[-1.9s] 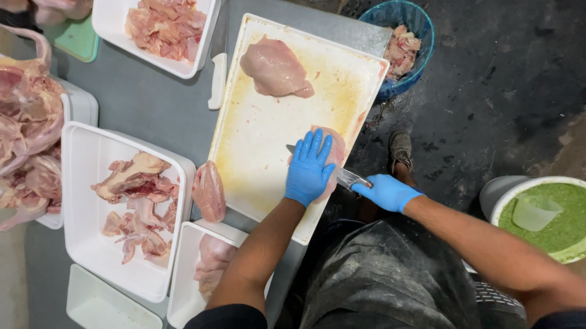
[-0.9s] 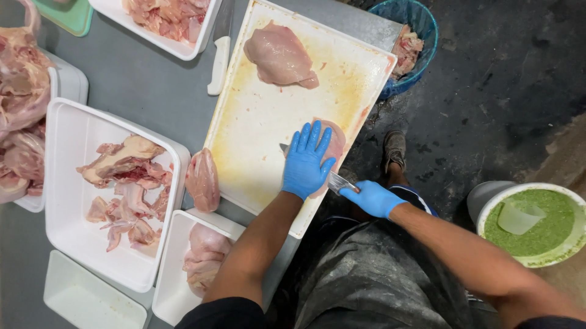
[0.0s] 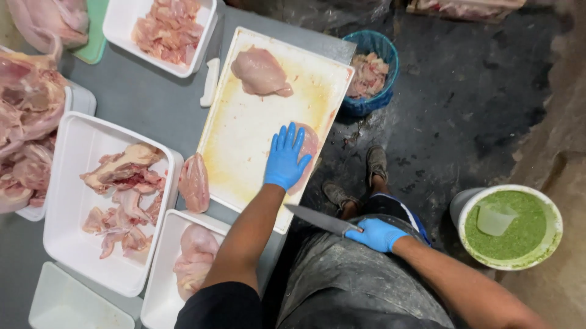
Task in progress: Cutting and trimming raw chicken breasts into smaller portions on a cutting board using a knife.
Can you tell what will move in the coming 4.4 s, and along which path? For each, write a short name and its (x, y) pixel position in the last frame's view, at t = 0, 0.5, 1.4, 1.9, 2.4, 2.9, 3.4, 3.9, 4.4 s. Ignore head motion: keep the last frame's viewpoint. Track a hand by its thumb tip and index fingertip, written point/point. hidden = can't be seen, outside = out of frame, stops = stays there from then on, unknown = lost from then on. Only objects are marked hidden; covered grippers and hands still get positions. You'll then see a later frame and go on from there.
large chef's knife: (331, 224) (349, 222) (300, 184) (336, 222) (323, 183) (380, 136) (373, 42) (354, 36) (440, 37)
flat chicken breast fillet: (302, 155) (302, 155) (302, 155) (302, 155) (302, 155) (302, 155) (308, 156) (285, 117) (260, 75)
thin pale chicken slice: hidden hidden (268, 176) (226, 189) (238, 195) (260, 77) hidden hidden hidden
left hand: (311, 156)/(303, 131) (289, 143)/(289, 137) (254, 171)/(241, 162) (210, 191)/(206, 188) (232, 195)/(226, 197) (293, 113)/(303, 94) (308, 152)/(307, 153) (269, 115)/(270, 110) (289, 104)/(276, 89)
right hand: (345, 232)/(363, 240) (365, 234)/(379, 245) (308, 206)/(322, 205) (350, 233)/(362, 237) (342, 200)/(353, 207) (394, 157)/(400, 159) (394, 58)/(400, 64) (383, 44)/(390, 51) (455, 60)/(462, 73)

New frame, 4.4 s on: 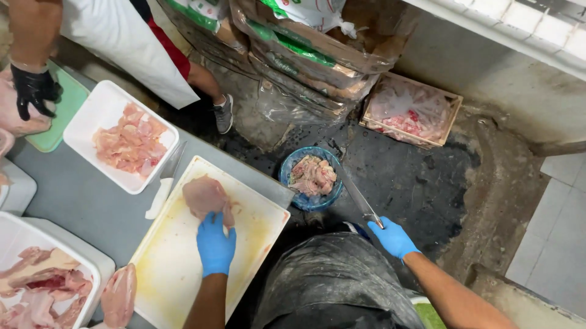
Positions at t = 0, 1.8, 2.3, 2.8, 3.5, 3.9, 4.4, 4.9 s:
large chef's knife: (361, 199) hidden hidden hidden (254, 267) (244, 265) (239, 270) (231, 265)
thick chicken breast: (119, 295) (153, 268) (156, 287) (187, 272) (209, 269) (202, 281) (207, 272) (196, 279)
left hand: (231, 230)/(221, 214) (165, 279)/(149, 268) (148, 282)/(140, 285) (196, 280)/(191, 272) (213, 280)/(215, 271) (212, 287)/(213, 286) (219, 278)/(217, 280) (212, 276)/(210, 282)

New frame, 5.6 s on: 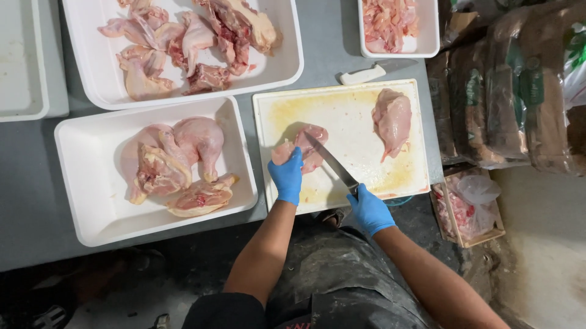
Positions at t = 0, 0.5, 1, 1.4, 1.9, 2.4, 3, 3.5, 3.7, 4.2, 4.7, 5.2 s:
large chef's knife: (340, 171) (327, 168) (388, 188) (362, 191) (366, 186) (354, 201) (355, 217) (361, 228) (369, 236) (366, 200) (368, 210) (370, 214)
chicken tenderloin strip: (283, 153) (264, 130) (351, 149) (341, 160) (342, 163) (342, 163) (342, 163) (344, 160) (343, 168) (335, 168) (336, 168) (354, 167)
left hand: (302, 151)/(297, 153) (283, 139)/(283, 134) (355, 175)/(358, 148) (351, 177)/(347, 157) (352, 170)/(352, 149) (352, 171)/(352, 148) (351, 170)/(352, 148) (344, 167)/(339, 152) (345, 157)/(338, 148) (329, 162)/(322, 155) (325, 161)/(322, 156) (340, 160)/(334, 157)
right hand: (348, 196)/(356, 198) (338, 196)/(347, 198) (387, 221)/(385, 220) (368, 217)/(360, 229) (369, 208)/(364, 224) (357, 217)/(357, 236) (362, 236)/(359, 254) (370, 248)/(363, 261) (381, 259)/(373, 270) (371, 223)/(366, 241) (373, 234)/(367, 252) (378, 237)/(369, 252)

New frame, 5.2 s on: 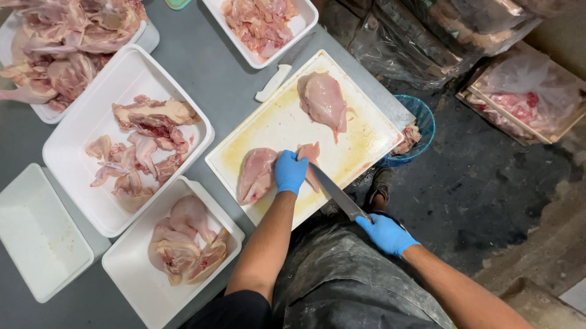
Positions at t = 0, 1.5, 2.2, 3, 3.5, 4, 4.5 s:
large chef's knife: (342, 198) (355, 182) (347, 183) (355, 206) (354, 208) (405, 204) (415, 196)
chicken tenderloin strip: (309, 164) (285, 148) (297, 156) (298, 164) stops
small chicken trimming: hidden hidden (328, 158) (328, 158) (328, 158) (335, 153) (248, 41)
left hand: (304, 160)/(299, 161) (296, 144)/(300, 139) (306, 170)/(304, 171) (295, 175)/(294, 175) (313, 149)/(311, 145) (326, 160)/(336, 155) (252, 58)/(255, 39)
right hand: (354, 218)/(363, 232) (368, 205)/(381, 210) (368, 198)/(378, 202) (374, 207)/(397, 214) (374, 218)/(391, 228) (425, 224)/(426, 234) (436, 214)/(439, 220)

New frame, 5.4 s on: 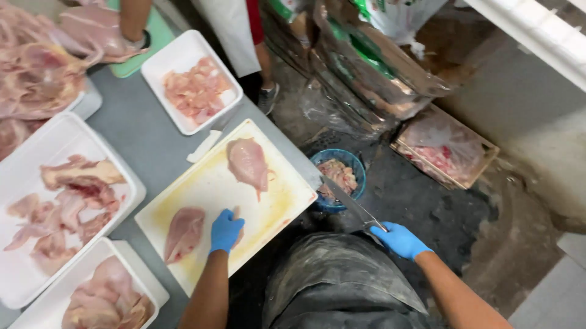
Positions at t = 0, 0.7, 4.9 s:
large chef's knife: (353, 206) (381, 220) hidden
chicken tenderloin strip: (236, 227) (228, 159) hidden
left hand: (242, 221)/(234, 222) (264, 168)/(257, 171) outside/(211, 322)
right hand: (370, 229)/(376, 232) (391, 241)/(395, 246) unknown

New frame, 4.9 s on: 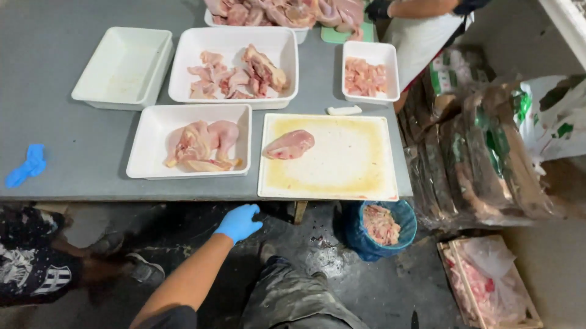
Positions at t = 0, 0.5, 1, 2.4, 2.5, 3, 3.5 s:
large chef's knife: hidden hidden (405, 273) (357, 219) (358, 216) (360, 204) (355, 199)
thick chicken breast: (289, 145) (300, 135) (342, 156) (346, 174) stops
left hand: (260, 224)/(257, 212) (310, 147)/(301, 128) (358, 169)/(361, 146) (339, 189)/(355, 177) stops

